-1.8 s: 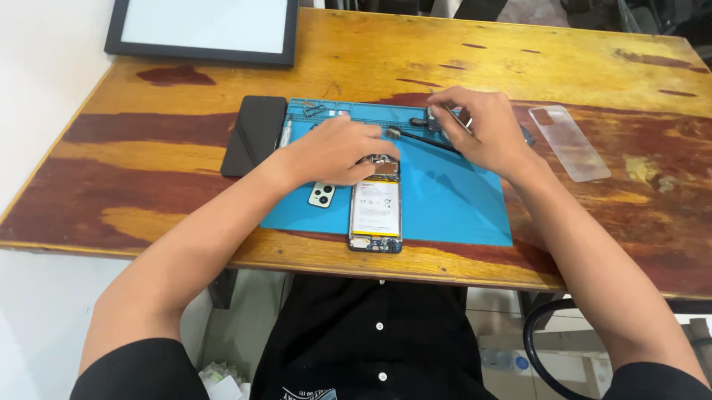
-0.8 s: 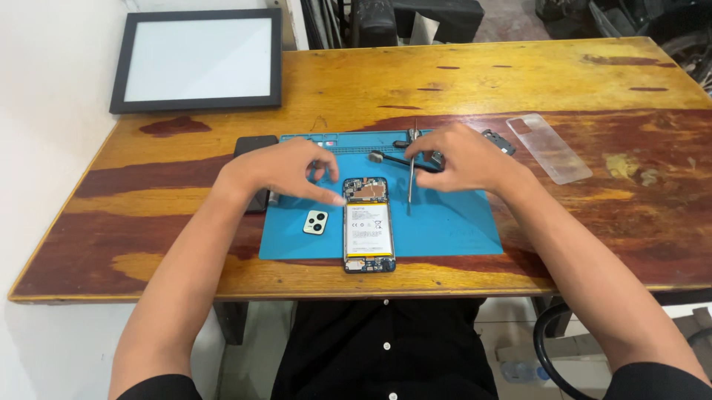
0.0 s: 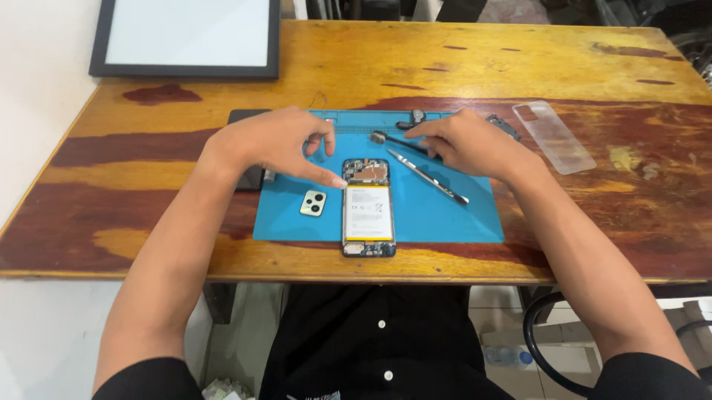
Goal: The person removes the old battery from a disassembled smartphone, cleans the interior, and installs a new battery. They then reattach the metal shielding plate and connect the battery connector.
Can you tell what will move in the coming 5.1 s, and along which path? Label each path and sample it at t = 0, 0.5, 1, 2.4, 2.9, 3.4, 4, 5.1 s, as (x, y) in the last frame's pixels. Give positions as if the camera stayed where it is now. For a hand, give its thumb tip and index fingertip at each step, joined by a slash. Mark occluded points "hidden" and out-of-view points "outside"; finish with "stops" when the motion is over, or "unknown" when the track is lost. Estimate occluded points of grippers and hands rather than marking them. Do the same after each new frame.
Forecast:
black plastic phone midframe: hidden (483, 143) (483, 127) (385, 164) (371, 184) stops
left hand: (334, 191)/(320, 155) (337, 189)/(332, 152) (340, 182)/(335, 151) (359, 163)/(353, 131) (339, 192)/(346, 151) (344, 195)/(347, 151) (347, 197)/(344, 154) (350, 179)/(354, 151)
right hand: (432, 147)/(407, 134) (475, 124)/(473, 108) (494, 113)/(492, 104) (397, 166)/(409, 159) (387, 187)/(417, 179) (391, 188)/(418, 181) (409, 255)/(382, 149) (404, 258)/(375, 158)

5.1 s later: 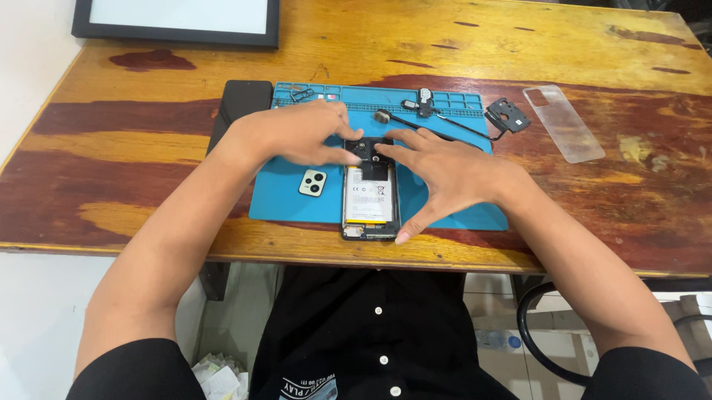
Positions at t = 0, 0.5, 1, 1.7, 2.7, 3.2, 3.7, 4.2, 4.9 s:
opened smartphone with white battery: (369, 190) (369, 190) (369, 190) (369, 190) (369, 190) (373, 193) (366, 177) (367, 163) (369, 156)
black plastic phone midframe: (373, 170) (373, 171) (373, 171) (385, 171) (384, 172) (380, 170) (365, 155) (360, 143) (355, 141)
left hand: (354, 164)/(359, 135) (344, 161)/(361, 135) (350, 169)/(355, 137) (379, 252)/(386, 127) (368, 241)/(387, 134) (366, 234)/(389, 129) (369, 182)/(352, 135) (372, 83)/(356, 110) (358, 73)/(335, 111)
right hand: (408, 247)/(381, 143) (407, 247)/(384, 146) (405, 247)/(382, 145) (403, 246)/(388, 145) (399, 248)/(393, 152) (402, 257)/(394, 142) (407, 237)/(406, 115) (398, 192)/(420, 194) (392, 211)/(435, 209)

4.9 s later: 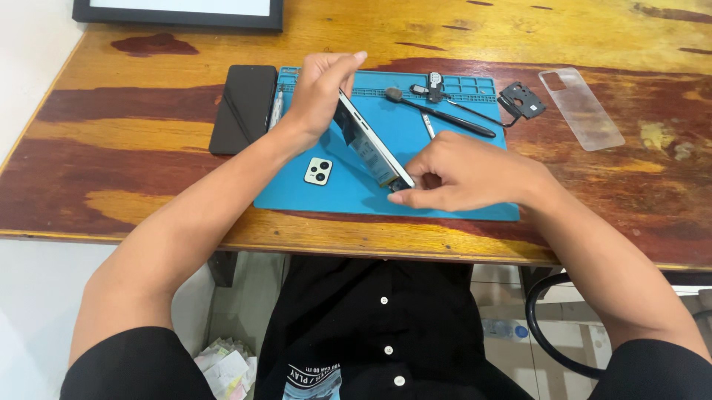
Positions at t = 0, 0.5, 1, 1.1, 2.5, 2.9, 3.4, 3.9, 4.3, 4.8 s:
opened smartphone with white battery: (373, 142) (375, 141) (383, 151) (381, 153) (395, 169) (395, 169) (395, 169) (395, 169) (395, 169) (401, 169)
black plastic phone midframe: (358, 127) (360, 125) (368, 138) (367, 142) (381, 159) stops
thin black flex cable: (478, 113) (478, 113) (478, 113) (478, 113) (479, 113) (457, 115) (416, 178) (418, 201) (452, 122) (445, 129)
left hand: (361, 55)/(338, 96) (351, 37)/(338, 89) (353, 175)/(361, 106) (350, 176)/(359, 108) (331, 107)/(324, 79) (356, 128)/(369, 98) (364, 181)/(374, 170) (369, 176)/(379, 159) (368, 151)/(372, 110) (393, 202)/(406, 143)
right hand: (397, 199)/(442, 196) (414, 166)/(431, 181) (407, 209)/(422, 142) (401, 211)/(414, 142) (516, 128)/(506, 108) (486, 123)/(474, 116) (446, 181)/(432, 180) (457, 202)/(442, 202) (477, 127)/(465, 122) (463, 150)/(459, 138)

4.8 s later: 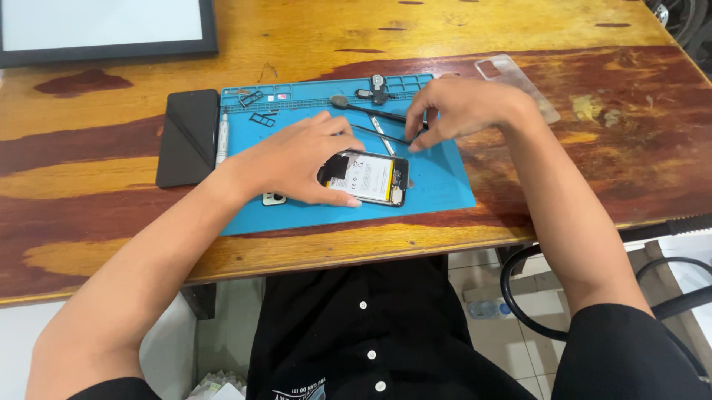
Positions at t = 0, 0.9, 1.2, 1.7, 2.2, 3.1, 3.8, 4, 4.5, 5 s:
opened smartphone with white battery: (358, 178) (345, 182) (345, 182) (345, 182) (345, 182) (359, 177) (355, 177) (350, 176) (328, 150) (328, 147)
black plastic phone midframe: (337, 168) (328, 175) (328, 175) (328, 175) (328, 175) hidden hidden (307, 206) (299, 191) (298, 190)
black and silver loudspeaker module: (367, 94) (367, 94) (367, 94) (381, 90) (361, 122) (392, 182) (402, 123) (402, 119) (386, 85) (373, 113)
small black and white phone component: (378, 86) (378, 86) (383, 88) (379, 85) (345, 113) (387, 84) stops
left hand: (354, 211)/(360, 151) (303, 106)/(290, 90) (307, 118)/(296, 100) (306, 110)/(295, 93) (342, 122)/(330, 112) (382, 204)/(386, 173) (374, 207)/(375, 145) (374, 205)/(366, 146) (363, 159)/(329, 109) (364, 152)/(339, 102)
right hand: (417, 151)/(413, 139) (380, 111)/(395, 89) (398, 104)/(396, 82) (379, 86)/(384, 86) (366, 115)/(366, 119) (405, 181)/(392, 177) (406, 116)/(400, 103) (410, 112)/(405, 93) (391, 88)/(379, 91) (366, 120)/(364, 108)

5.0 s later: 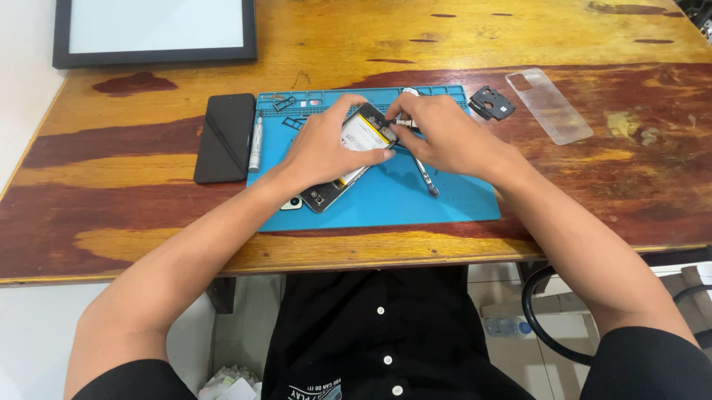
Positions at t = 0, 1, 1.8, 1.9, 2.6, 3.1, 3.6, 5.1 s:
opened smartphone with white battery: (353, 152) (360, 151) (367, 151) (371, 151) (360, 147) (359, 145) (361, 145) (353, 141)
black and silver loudspeaker module: (403, 121) (401, 117) (403, 113) (406, 116) (410, 107) (389, 116) (391, 116) (383, 115)
left hand: (389, 158)/(366, 109) (393, 174)/(381, 99) (400, 181)/(395, 97) (399, 184)/(402, 97) (393, 154)/(375, 90) (393, 154)/(372, 87) (395, 154)/(372, 85) (389, 148)/(356, 84)
right hand: (393, 128)/(391, 115) (407, 114)/(413, 132) (408, 109)/(414, 128) (406, 110)/(408, 125) (407, 106)/(404, 95) (386, 119)/(387, 108) (391, 119)/(388, 108) (394, 123)/(396, 107)

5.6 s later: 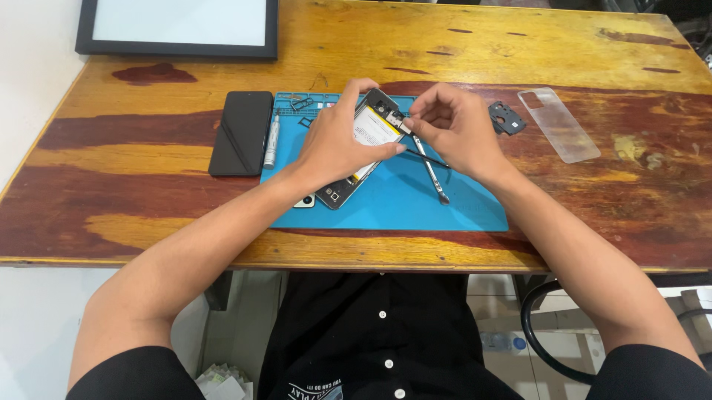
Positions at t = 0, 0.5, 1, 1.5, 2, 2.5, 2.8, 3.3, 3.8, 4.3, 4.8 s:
black plastic phone midframe: (338, 191) (338, 192) (338, 192) (339, 192) (339, 193) (340, 192) (338, 193) (339, 172) stops
left hand: (401, 151)/(375, 88) (401, 154)/(378, 89) (401, 154)/(378, 89) (404, 154)/(382, 88) (402, 155)/(384, 87) (403, 155)/(391, 86) (404, 154)/(388, 87) (378, 93)/(385, 102) (370, 84)/(387, 104) (365, 80)/(378, 106) (375, 83)/(379, 103)
right hand: (408, 123)/(414, 115) (410, 118)/(418, 113) (408, 122)/(416, 114) (404, 122)/(413, 116) (402, 124)/(401, 136) (405, 126)/(403, 138) (408, 126)/(403, 136) (404, 128)/(394, 121) stops

